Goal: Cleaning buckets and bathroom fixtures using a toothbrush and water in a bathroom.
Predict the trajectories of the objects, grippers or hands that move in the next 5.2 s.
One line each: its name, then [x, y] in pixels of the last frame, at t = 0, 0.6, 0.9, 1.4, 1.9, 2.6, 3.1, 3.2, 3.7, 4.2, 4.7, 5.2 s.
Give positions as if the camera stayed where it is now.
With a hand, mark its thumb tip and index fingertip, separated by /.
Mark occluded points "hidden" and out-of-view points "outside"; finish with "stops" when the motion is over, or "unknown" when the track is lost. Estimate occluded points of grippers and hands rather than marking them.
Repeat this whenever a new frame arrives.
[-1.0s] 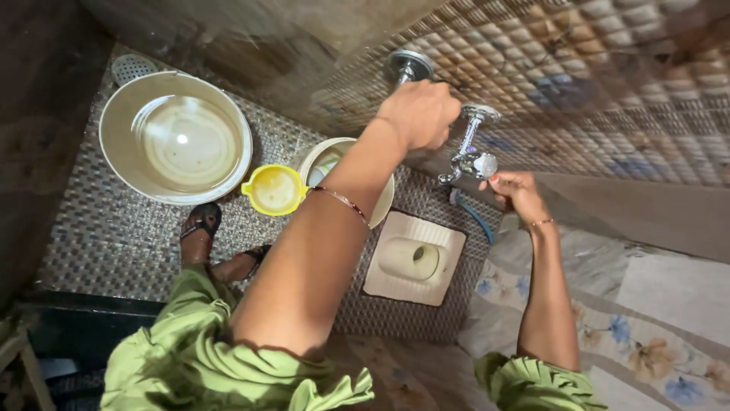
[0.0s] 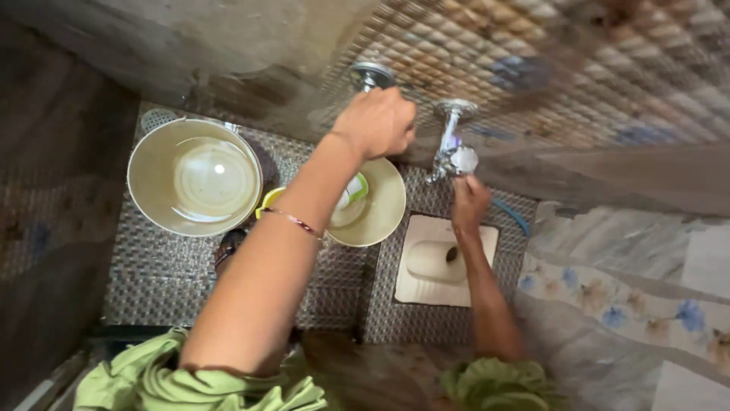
purple toothbrush: [461, 160] [459, 164] [446, 160] [456, 135] [459, 131] [486, 137] [486, 131] [480, 129] [476, 132] [471, 127] [441, 140] [431, 187]
left hand: [409, 129]/[398, 122] [414, 130]/[391, 134] [414, 134]/[395, 135] [417, 136]/[398, 140] [417, 137]/[398, 141] [420, 135]/[405, 138] [421, 134]/[402, 138] [424, 134]/[404, 139] [421, 134]/[400, 139] stops
right hand: [461, 174]/[462, 184] [460, 156]/[462, 163] [452, 150]/[449, 162] [461, 140]/[462, 130] [465, 134]/[463, 130] [492, 140]/[487, 134] [496, 134]/[493, 133] [496, 132]/[493, 132] [491, 130]/[489, 130] [474, 142]/[478, 133] [433, 150]/[433, 144] [435, 192]/[425, 186]

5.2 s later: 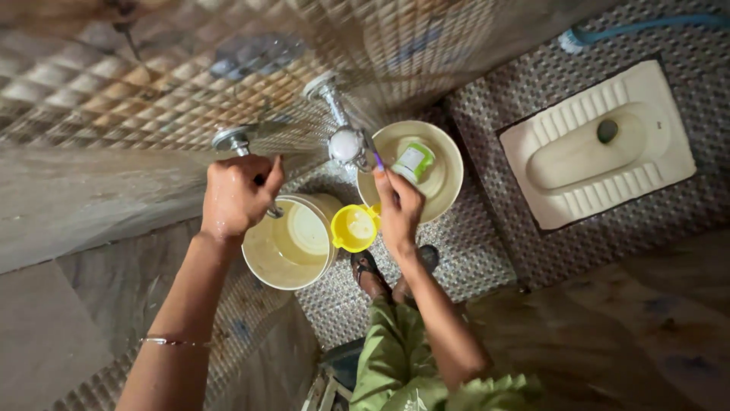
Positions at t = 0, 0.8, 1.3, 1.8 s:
purple toothbrush: [380, 167] [390, 199] [383, 176] [395, 183]
right hand: [383, 172]/[377, 169] [408, 215]/[398, 189] [399, 192]/[386, 165] [408, 192]/[396, 172]

